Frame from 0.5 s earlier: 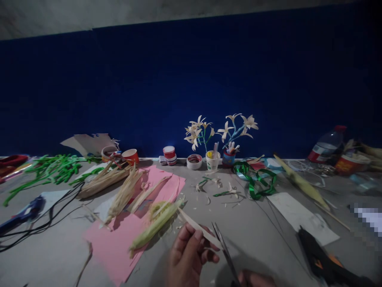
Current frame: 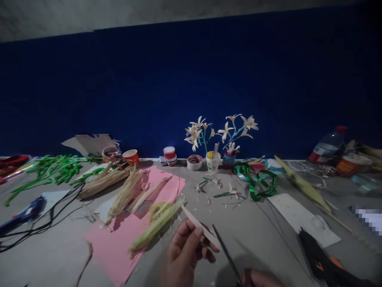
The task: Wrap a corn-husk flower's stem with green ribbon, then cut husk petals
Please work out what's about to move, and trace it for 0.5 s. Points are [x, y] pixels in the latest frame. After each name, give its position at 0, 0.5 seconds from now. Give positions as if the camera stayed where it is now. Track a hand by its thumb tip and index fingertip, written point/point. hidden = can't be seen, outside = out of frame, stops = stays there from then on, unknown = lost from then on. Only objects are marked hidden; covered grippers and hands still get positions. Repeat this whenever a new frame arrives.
pale corn husk strip: [200, 226] [219, 240]
left hand: [205, 225]/[205, 234] [226, 245]/[223, 256]

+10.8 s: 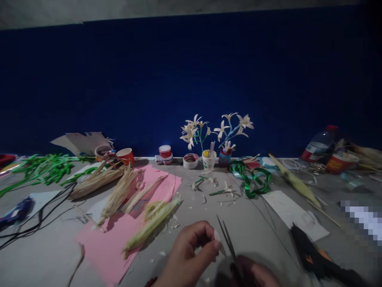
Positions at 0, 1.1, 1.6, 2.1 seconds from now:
left hand: [223, 241]/[212, 249] [224, 243]/[215, 252] [222, 248]/[214, 257] [225, 273]/[226, 277]

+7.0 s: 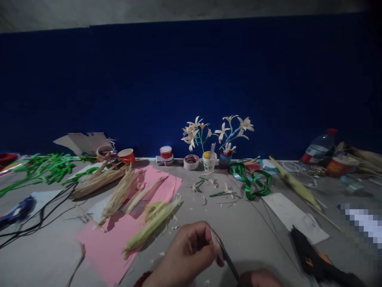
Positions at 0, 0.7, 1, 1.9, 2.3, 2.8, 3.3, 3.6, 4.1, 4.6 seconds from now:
pale corn husk strip: [216, 246] [215, 246] [215, 243] [229, 255] [231, 255] [231, 248] [240, 246] [237, 248] stops
left hand: [228, 245]/[215, 253] [224, 250]/[216, 257] [227, 247]/[215, 254] [236, 260]/[226, 262] [233, 253]/[232, 260] [224, 249]/[229, 257] [217, 239]/[223, 238] [227, 250]/[234, 256] [228, 248]/[237, 252] [226, 244]/[234, 259]

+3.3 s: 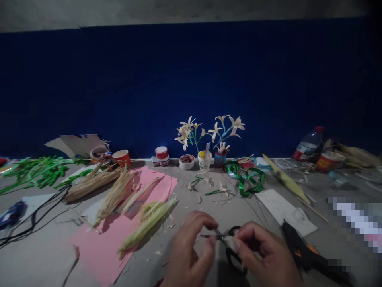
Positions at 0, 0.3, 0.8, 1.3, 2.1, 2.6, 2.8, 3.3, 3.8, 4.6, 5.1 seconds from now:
pale corn husk strip: [231, 241] [228, 243] [230, 241] [227, 241] [224, 239] [222, 238] [221, 238] [219, 238] [223, 254] [225, 246] [234, 239]
left hand: [209, 235]/[215, 234] [219, 245]/[225, 251] [219, 243]/[228, 246] [217, 239]/[225, 253] [206, 236]/[212, 249] [207, 238]/[215, 251] [208, 235]/[214, 248] [205, 239]/[210, 251] [219, 260]/[222, 265] [221, 246]/[217, 255] [215, 250]/[213, 260]
right hand: [238, 239]/[239, 251] [232, 241]/[233, 252] [234, 240]/[233, 251] [237, 245]/[231, 255] [243, 237]/[237, 236] [238, 235]/[237, 243] [242, 232]/[238, 230] [243, 236]/[234, 226] [226, 256]/[230, 259] [222, 236]/[230, 250] [236, 225]/[244, 242]

